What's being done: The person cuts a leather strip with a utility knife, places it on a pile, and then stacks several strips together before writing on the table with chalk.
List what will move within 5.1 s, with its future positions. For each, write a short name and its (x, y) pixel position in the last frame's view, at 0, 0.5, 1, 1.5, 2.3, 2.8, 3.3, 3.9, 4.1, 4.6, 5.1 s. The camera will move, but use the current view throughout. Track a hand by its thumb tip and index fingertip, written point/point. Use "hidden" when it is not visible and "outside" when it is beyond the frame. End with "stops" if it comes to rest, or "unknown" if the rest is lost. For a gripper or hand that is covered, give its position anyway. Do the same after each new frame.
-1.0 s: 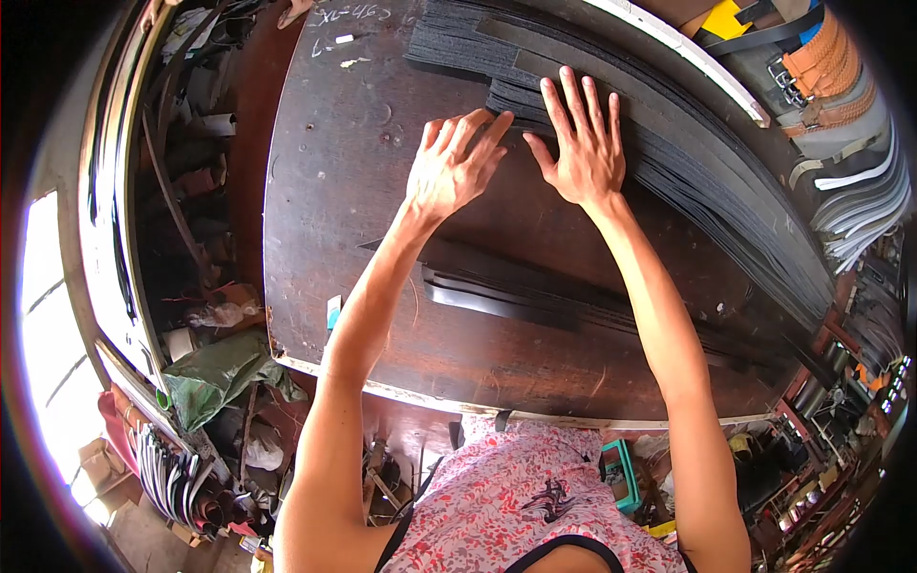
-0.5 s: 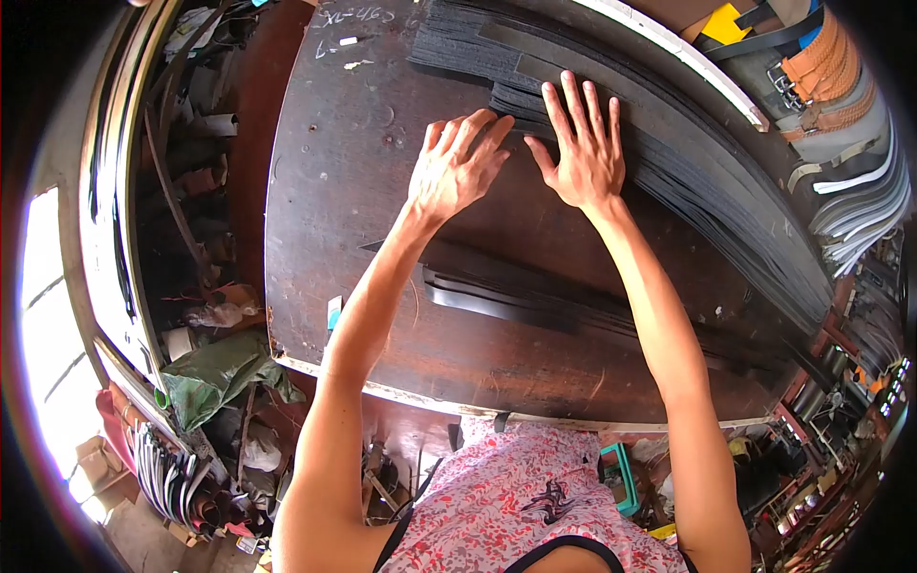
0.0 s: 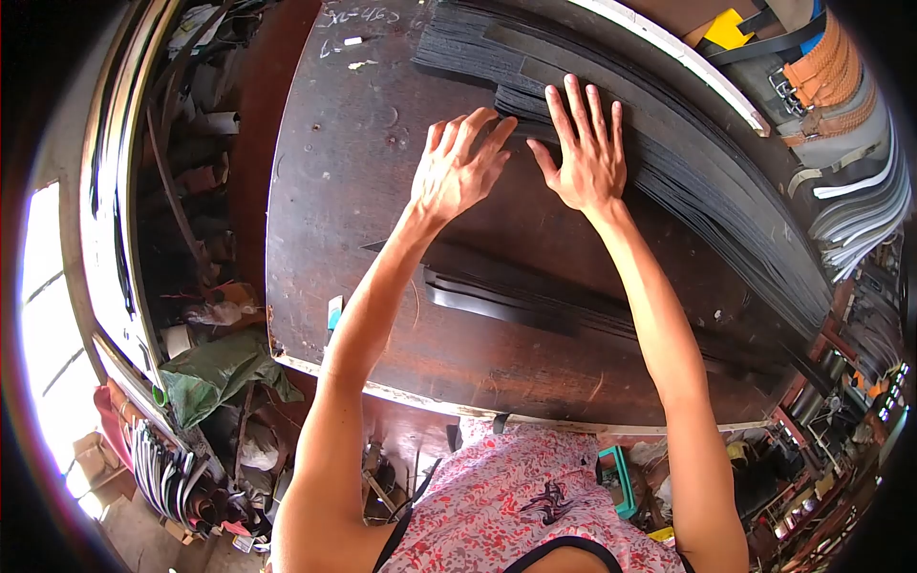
left hand: (505, 156)/(515, 120) (512, 154)/(520, 115) (513, 155)/(521, 117) (517, 152)/(524, 112) (517, 149)/(520, 110) (520, 150)/(522, 104) stops

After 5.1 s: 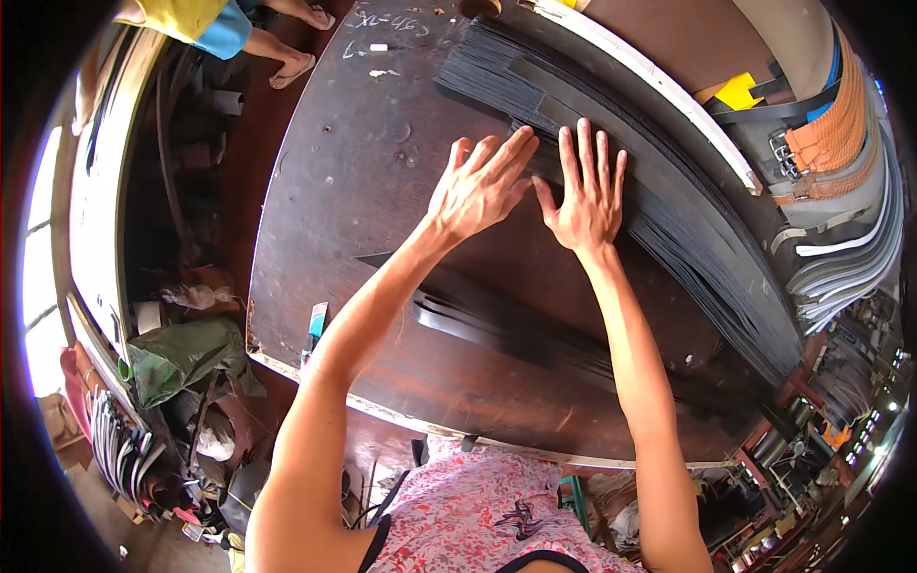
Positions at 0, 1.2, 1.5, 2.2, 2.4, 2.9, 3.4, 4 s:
left hand: (525, 183)/(534, 138) (433, 161)/(435, 141) (331, 139)/(333, 127) (369, 46)/(371, 38) (375, 47)/(377, 40) (367, 59)/(366, 56) (382, 53)/(381, 49) (394, 67)/(395, 62)
right hand: (539, 177)/(564, 127) (537, 182)/(563, 131) (520, 200)/(550, 135) (405, 176)/(413, 166) stops

